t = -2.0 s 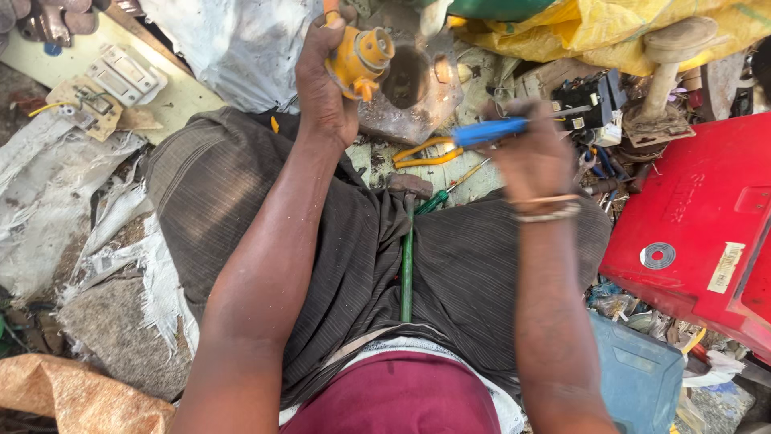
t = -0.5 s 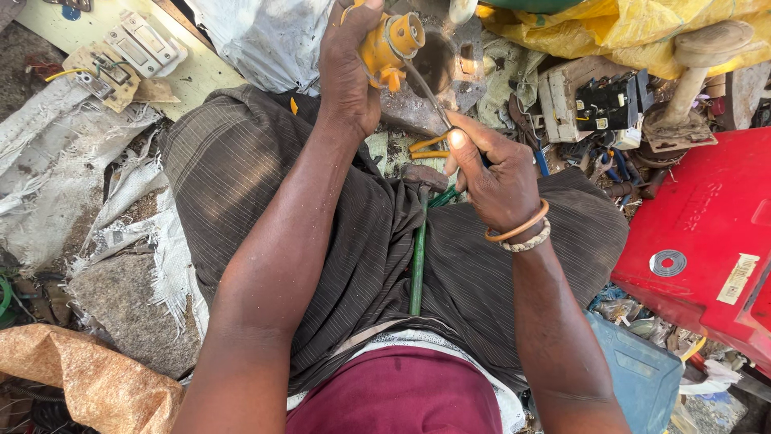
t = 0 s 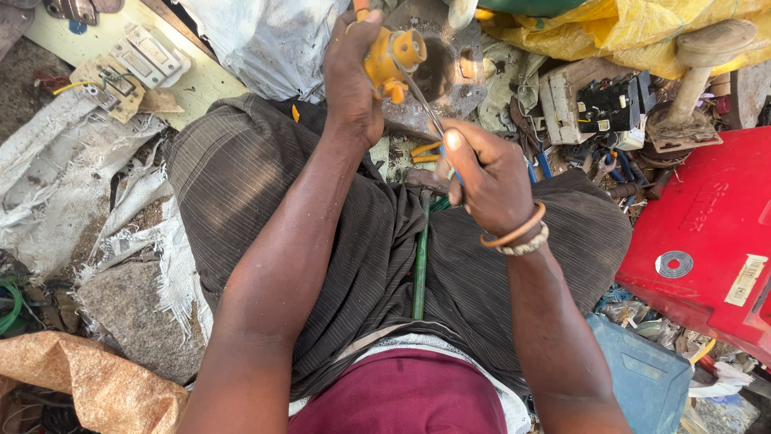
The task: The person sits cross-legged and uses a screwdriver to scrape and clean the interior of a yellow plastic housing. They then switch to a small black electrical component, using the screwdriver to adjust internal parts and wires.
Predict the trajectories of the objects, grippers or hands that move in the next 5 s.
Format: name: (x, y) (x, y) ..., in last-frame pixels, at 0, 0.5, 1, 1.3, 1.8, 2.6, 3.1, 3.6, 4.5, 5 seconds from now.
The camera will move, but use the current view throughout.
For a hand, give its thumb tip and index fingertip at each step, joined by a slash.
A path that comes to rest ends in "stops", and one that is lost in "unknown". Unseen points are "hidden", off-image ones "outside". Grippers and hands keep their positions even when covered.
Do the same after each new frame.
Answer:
yellow regulator housing with orange hose stub: (388, 58) (387, 52) (389, 53) (393, 55) (394, 63) (415, 90) (418, 105) (413, 62) (406, 88) (443, 64)
blue-handled screwdriver: (445, 137) (456, 140) (455, 135) (445, 129) (456, 132) (464, 123) (459, 143) (456, 149) (470, 153) (484, 158)
left hand: (372, 23)/(378, 21) (366, 21)/(372, 15) (369, 24)/(375, 21) (372, 26)/(378, 18) (378, 33)/(373, 29) (431, 48)/(432, 44) (435, 61)/(428, 73) (429, 47)/(410, 17) (411, 45)/(411, 58) (450, 66)/(444, 3)
right hand: (450, 134)/(433, 123) (457, 146)/(448, 128) (456, 144)/(450, 124) (447, 134)/(438, 117) (450, 133)/(465, 103) (418, 125)/(441, 88) (422, 127)/(444, 101) (448, 161)/(456, 128) (475, 158)/(463, 139) (504, 157)/(482, 140)

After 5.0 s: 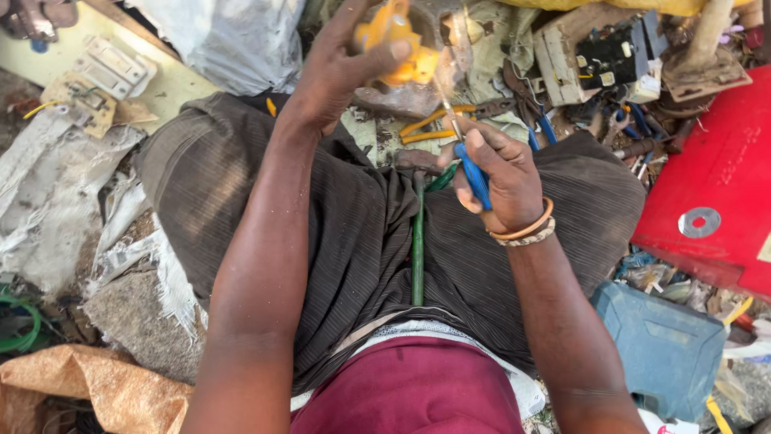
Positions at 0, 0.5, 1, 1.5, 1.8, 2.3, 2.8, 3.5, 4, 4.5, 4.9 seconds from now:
yellow regulator housing with orange hose stub: (398, 51) (373, 53) (371, 57) (366, 59) (364, 47) (403, 88) (399, 83) (412, 94) (414, 85) (417, 73) (387, 69)
blue-handled screwdriver: (459, 142) (475, 133) (466, 123) (460, 117) (429, 120) (432, 132) (456, 123) (448, 135) (451, 125) (470, 108) (439, 127)
left hand: (402, 53)/outside (346, 6)/(394, 21) (331, 10)/(398, 32) (325, 7)/(397, 37) (326, 7)/(380, 30) (414, 115)/(419, 51) (406, 58)/(406, 46) (423, 69)/(414, 52) (422, 72)/(408, 51) (379, 40)/(408, 45) (363, 28)/(386, 17)
right hand: (479, 138)/(455, 123) (462, 144)/(460, 111) (452, 134)/(450, 102) (446, 120)/(444, 90) (426, 137)/(431, 110) (460, 93)/(421, 93) (415, 110)/(421, 89) (445, 95)/(423, 110) (434, 124)/(448, 77) (422, 100)/(447, 67) (421, 137)/(433, 104)

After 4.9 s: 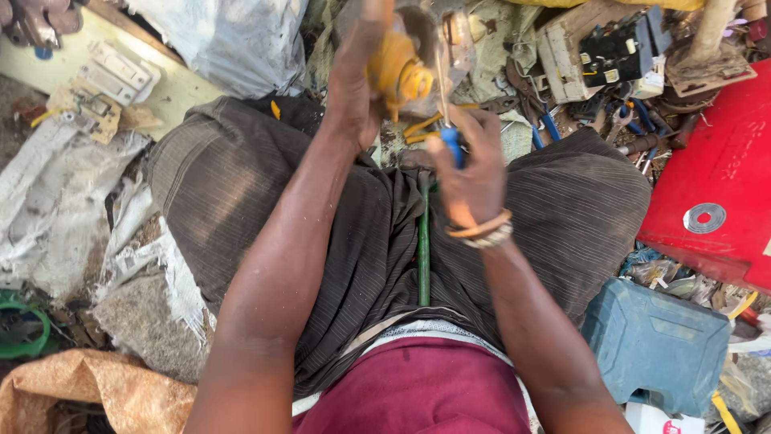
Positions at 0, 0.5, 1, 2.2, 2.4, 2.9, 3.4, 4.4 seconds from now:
yellow regulator housing with orange hose stub: (395, 69) (402, 48) (386, 55) (413, 49) (392, 55) (355, 44) (352, 28) (386, 68)
blue-handled screwdriver: (447, 128) (474, 141) (470, 132) (465, 110) (440, 115) (470, 116) (281, 201) (513, 150)
left hand: (372, 28)/(394, 15) (414, 52)/(403, 4) (394, 43)/(400, 23) (430, 67)/outside (427, 62)/(403, 15) outside/(358, 7) outside/(325, 9) (370, 42)/(367, 37)
right hand: (429, 138)/(442, 104) (470, 152)/(477, 130) (472, 134)/(467, 112) (436, 108)/(472, 68) (403, 112)/(417, 70) (437, 108)/(454, 85) (254, 215)/(260, 150) (416, 91)/(419, 83)

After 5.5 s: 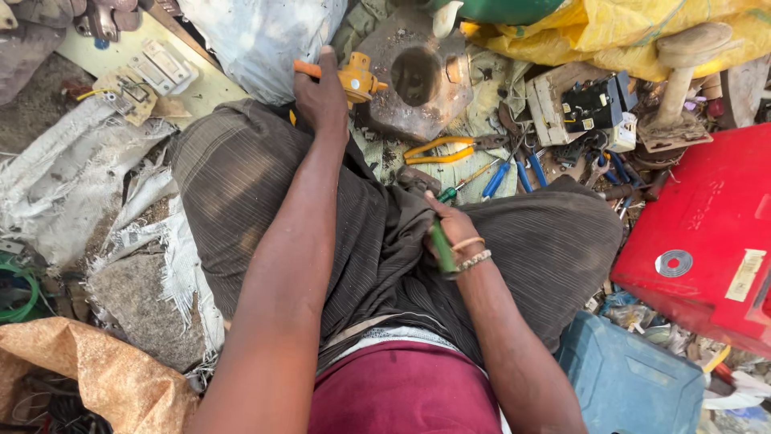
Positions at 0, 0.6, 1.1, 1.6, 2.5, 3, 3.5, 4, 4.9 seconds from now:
yellow regulator housing with orange hose stub: (354, 81) (355, 79) (349, 82) (353, 85) (350, 89) (350, 77) (363, 77) (372, 81) (430, 99)
green-handled hammer: (434, 222) (451, 142) (416, 114) (386, 135) (390, 136) (422, 216) (421, 218) (421, 217) (429, 226)
left hand: (329, 51)/(321, 64) (316, 47)/(319, 60) (310, 55)/(314, 67) (314, 53)/(326, 70) (310, 61)/(331, 75) (319, 54)/(334, 67) (365, 79)/(338, 71) (380, 103)/(354, 61) (431, 133)/(434, 56)
right hand: (429, 191)/(421, 204) (449, 170)/(438, 145) (417, 147)/(415, 119) (380, 133)/(383, 129) (388, 143)/(385, 136) (418, 199)/(407, 205) (415, 199)/(402, 204) (416, 199)/(402, 202) (428, 203)/(412, 205)

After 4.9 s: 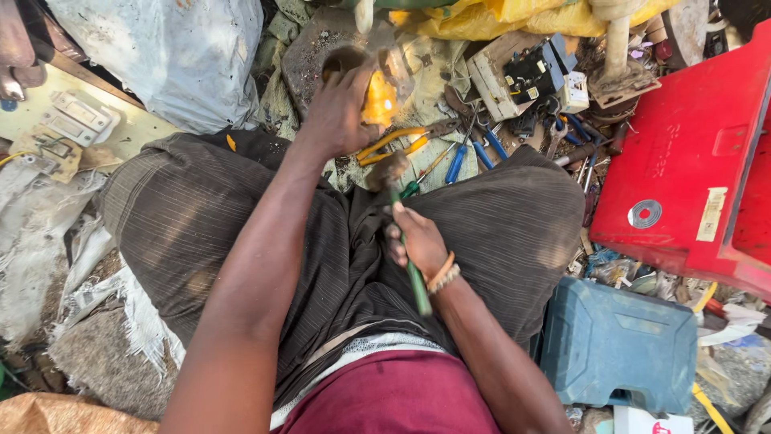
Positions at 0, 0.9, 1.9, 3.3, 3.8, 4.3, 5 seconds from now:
yellow regulator housing with orange hose stub: (377, 100) (375, 100) (377, 98) (363, 106) hidden hidden (352, 80)
green-handled hammer: (401, 229) (562, 138) (465, 161) (389, 250) stops
round yellow cover: hidden hidden hidden (429, 158) (419, 153) (352, 99) (360, 131)
metal coil spring: hidden hidden hidden hidden (435, 152) (487, 137) (417, 118)
left hand: (386, 135)/(372, 56) (393, 136)/(367, 69) (385, 154)/(367, 63) (359, 107)/(351, 76) (394, 117)/(385, 82) (357, 97)/(361, 84) (348, 91)/(368, 101)
right hand: (396, 205)/(382, 210) (472, 154)/(470, 143) (454, 180)/(445, 177) (430, 163)/(438, 148) (426, 158)/(430, 142) (502, 135)/(500, 126) (399, 115)/(396, 107)

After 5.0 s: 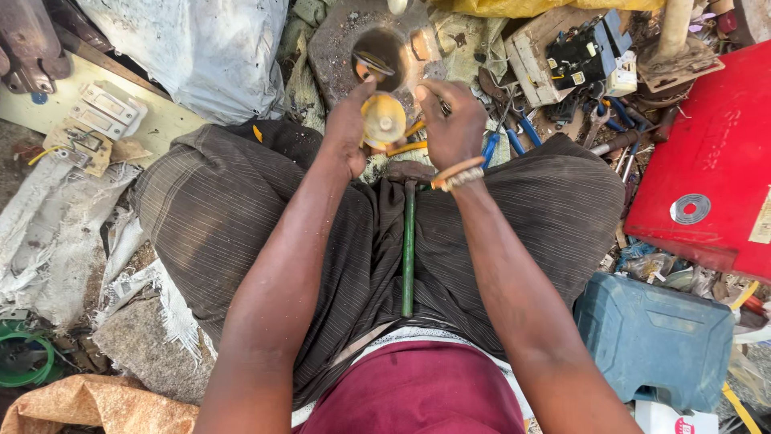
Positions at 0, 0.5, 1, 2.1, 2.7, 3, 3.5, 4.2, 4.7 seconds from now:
round yellow cover: (382, 121) (368, 108) hidden (397, 201) (402, 203) (415, 187) hidden hidden hidden
left hand: (371, 78)/(391, 88) (344, 70)/(372, 79) (348, 65)/(362, 65) (79, 50)/(51, 29) outside (67, 322)/(17, 319) (75, 310)/(27, 321) (89, 237)/(74, 223) (368, 93)/(375, 72)
right hand: (424, 103)/(421, 94) (415, 112)/(417, 99) (412, 170)/(400, 106) (408, 171)/(386, 176) (422, 179)/(391, 183) (438, 163)/(404, 163) unknown

